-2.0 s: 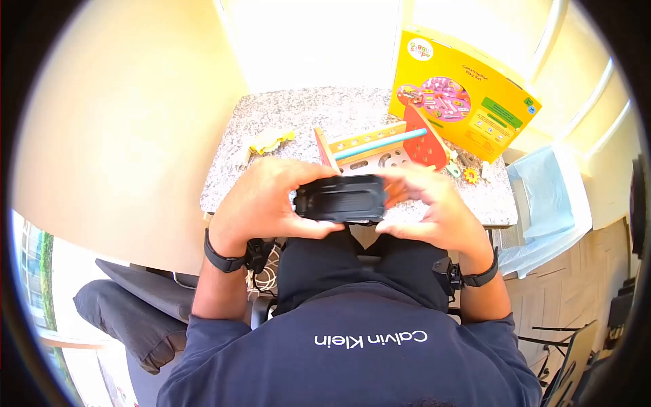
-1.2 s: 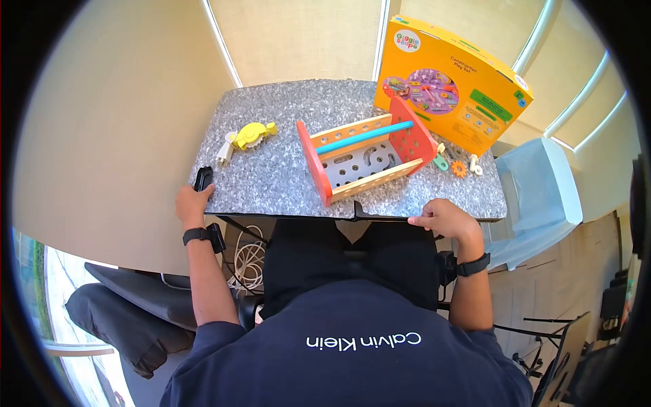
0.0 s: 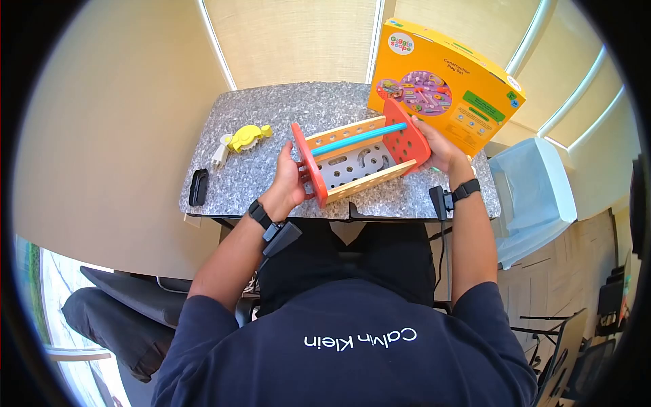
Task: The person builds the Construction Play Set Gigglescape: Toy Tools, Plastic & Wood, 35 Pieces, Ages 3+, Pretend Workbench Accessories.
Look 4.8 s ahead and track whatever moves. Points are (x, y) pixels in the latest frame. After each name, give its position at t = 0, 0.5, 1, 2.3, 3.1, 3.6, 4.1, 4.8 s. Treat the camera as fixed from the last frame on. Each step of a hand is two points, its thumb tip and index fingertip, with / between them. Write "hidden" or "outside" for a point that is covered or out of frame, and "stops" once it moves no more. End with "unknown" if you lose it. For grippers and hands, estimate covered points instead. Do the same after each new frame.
wooden toy toolbox with red ends: (359, 155) (353, 144) (349, 147) stops
gray toy bolt: hidden hidden hidden hidden (426, 147) (379, 165) (375, 165) hidden
left hand: (288, 137)/(315, 155) (264, 116)/(291, 113) (291, 141)/(284, 108) (299, 149)/(298, 118) (299, 149)/(299, 120) unknown
right hand: (417, 109)/(401, 125) (430, 107)/(411, 95) (412, 123)/(396, 110) (447, 150)/(439, 140) (420, 152)/(420, 145) (381, 186)/(385, 168) (374, 171)/(390, 162) (459, 135)/(459, 140)

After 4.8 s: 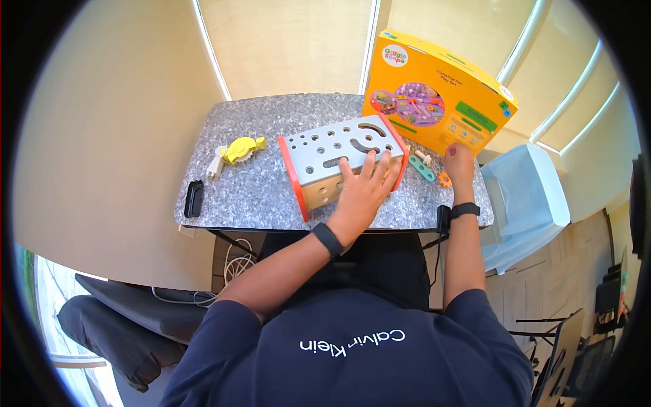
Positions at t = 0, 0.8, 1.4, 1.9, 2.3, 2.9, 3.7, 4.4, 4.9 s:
wooden toy toolbox with red ends: (343, 163) (336, 154) (334, 143) (344, 158) stops
gray toy nut: hidden hidden (412, 161) (368, 155) (334, 140) (320, 138) (321, 138) (316, 138) (314, 140)
left hand: (379, 190)/(399, 164) (364, 165)/(397, 132) (322, 125)/(293, 74) (317, 129)/(304, 99) (303, 123)/(307, 104) (303, 123)/(306, 106) (301, 128)/(304, 107) (301, 130)/(303, 111) (302, 133)/(306, 116)
right hand: (452, 146)/(452, 150) (436, 147)/(438, 140) (415, 161)/(411, 152) (370, 150)/(367, 145) (342, 141)/(340, 135) (326, 139)/(323, 129) (323, 127)/(323, 127) (327, 122)/(322, 147) (319, 128)/(321, 150)

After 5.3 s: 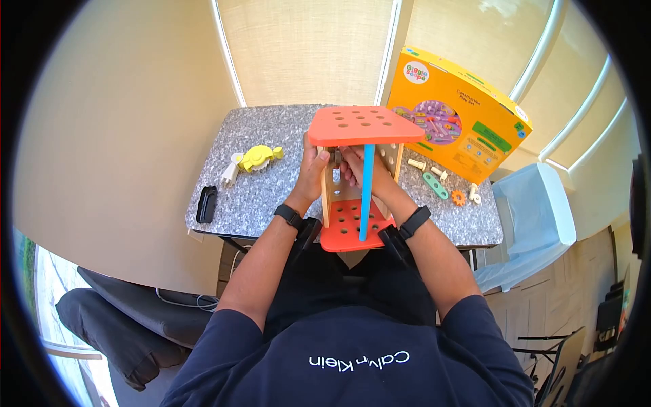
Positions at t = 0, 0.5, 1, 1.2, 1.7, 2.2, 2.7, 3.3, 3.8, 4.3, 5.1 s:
right hand: (341, 147)/(339, 156) (337, 149)/(335, 155) (336, 151)/(335, 156) (343, 143)/(341, 161) (345, 146)/(340, 150) (345, 146)/(339, 158) (338, 150)/(335, 157) (332, 154)/(331, 155) (333, 154)/(331, 148) (335, 154)/(332, 149) (330, 159)/(330, 165)

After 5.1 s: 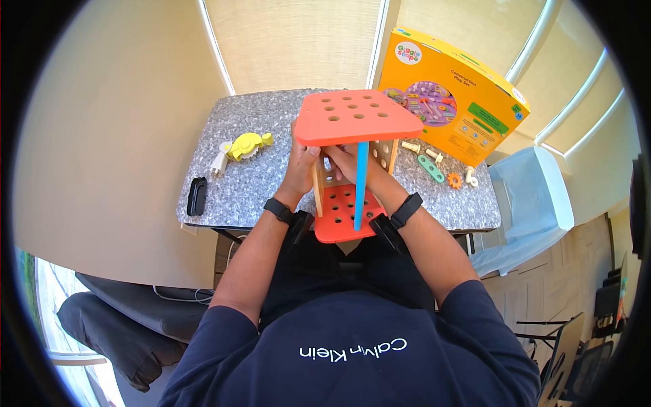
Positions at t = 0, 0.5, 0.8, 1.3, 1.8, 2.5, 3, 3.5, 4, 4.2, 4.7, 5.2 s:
wooden toy toolbox with red ends: (354, 164) (352, 163) (354, 163) (353, 161) (346, 131) (341, 140) (337, 144) (341, 148) (343, 147) (346, 146) stops
gray toy bolt: hidden hidden hidden hidden (318, 117) hidden hidden hidden (379, 159) stops
cream toy bolt: (410, 147) (410, 147) (410, 147) (410, 147) (410, 147) (410, 147) (410, 147) (410, 147) (410, 147) (410, 147) (409, 145) (452, 132)
left hand: (318, 142)/(321, 119) (312, 142)/(316, 117) (315, 141)/(315, 116) (318, 139)/(324, 120) (340, 126)/(310, 76) (375, 167)/(384, 117) (369, 163)/(380, 126) (374, 179)/(375, 125) (315, 169)/(299, 110) (326, 169)/(299, 112) (349, 160)/(301, 117) (349, 159)/(302, 120)
right hand: (320, 143)/(321, 150) (319, 154)/(317, 139) (321, 147)/(317, 126) (323, 144)/(321, 142) (387, 142)/(367, 150) (458, 167)/(464, 170) (462, 175)/(470, 180) (464, 170)/(472, 174) (476, 164)/(486, 162) (470, 160)/(476, 159) (407, 146)/(412, 133) (445, 135)/(450, 127)

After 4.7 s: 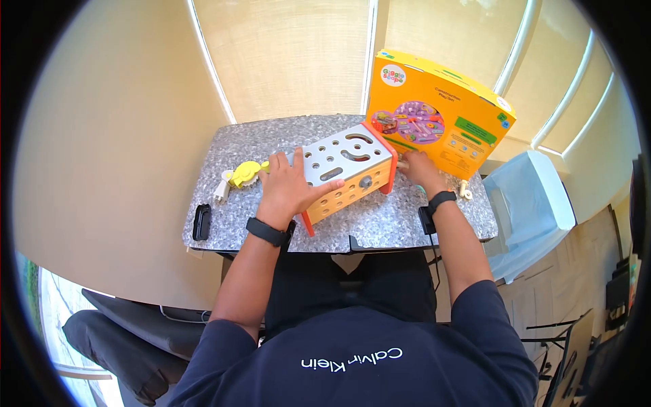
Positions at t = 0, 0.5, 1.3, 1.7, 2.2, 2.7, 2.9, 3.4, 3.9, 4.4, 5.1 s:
orange toy gear: (447, 195) (447, 195) (447, 177) (369, 186) (341, 192) stops
cream toy bolt: (402, 165) (441, 148) (453, 167) (380, 185) (363, 204) (359, 207) (357, 205) (349, 206) (347, 208) (346, 204) (345, 202)
left hand: (341, 184)/(295, 146) (341, 183)/(296, 149) (342, 175)/(315, 140) (366, 182)/(356, 173) (340, 189)/(333, 183) (342, 192)/(334, 186) (342, 193)/(336, 186) (340, 193)/(335, 188) (342, 197)/(334, 192) (340, 195)/(335, 190) (336, 193)/(333, 187)
right hand: (399, 166)/(404, 152) (436, 152)/(440, 143) (443, 180)/(453, 164) (369, 198)/(376, 167) (363, 209)/(365, 198) (355, 208)/(358, 205) (358, 208)/(359, 201) (346, 215)/(352, 201) (344, 219)/(351, 190) (341, 215)/(340, 170) (341, 214)/(339, 169)

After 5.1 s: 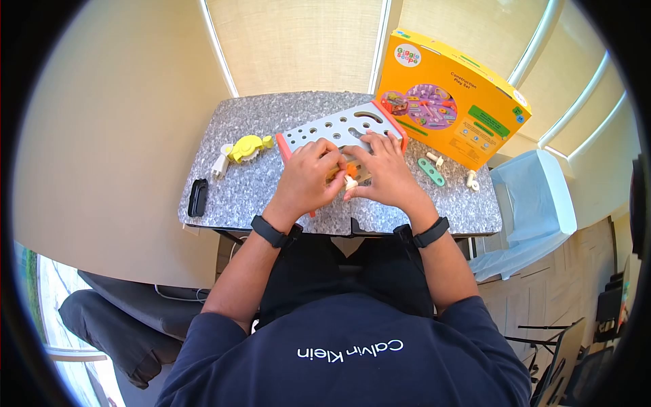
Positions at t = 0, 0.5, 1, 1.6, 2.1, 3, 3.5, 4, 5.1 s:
cream toy bolt: (435, 159) (435, 159) (435, 159) (434, 158) (434, 157) (388, 141) (338, 149) (268, 162) (284, 154)
left hand: (341, 173)/(339, 166) (341, 173)/(337, 166) (341, 173)/(338, 166) (335, 156)/(328, 139) (334, 158)/(324, 133) (357, 156)/(354, 144) (316, 146)/(328, 158) (254, 159)/(259, 173) (324, 199)/(290, 149)
right hand: (345, 195)/(346, 148) (344, 191)/(345, 148) (346, 188)/(345, 148) (399, 154)/(410, 136) (436, 163)/(437, 154) (380, 146)/(380, 131) (329, 156)/(326, 142) (393, 128)/(413, 113) (406, 155)/(406, 133)

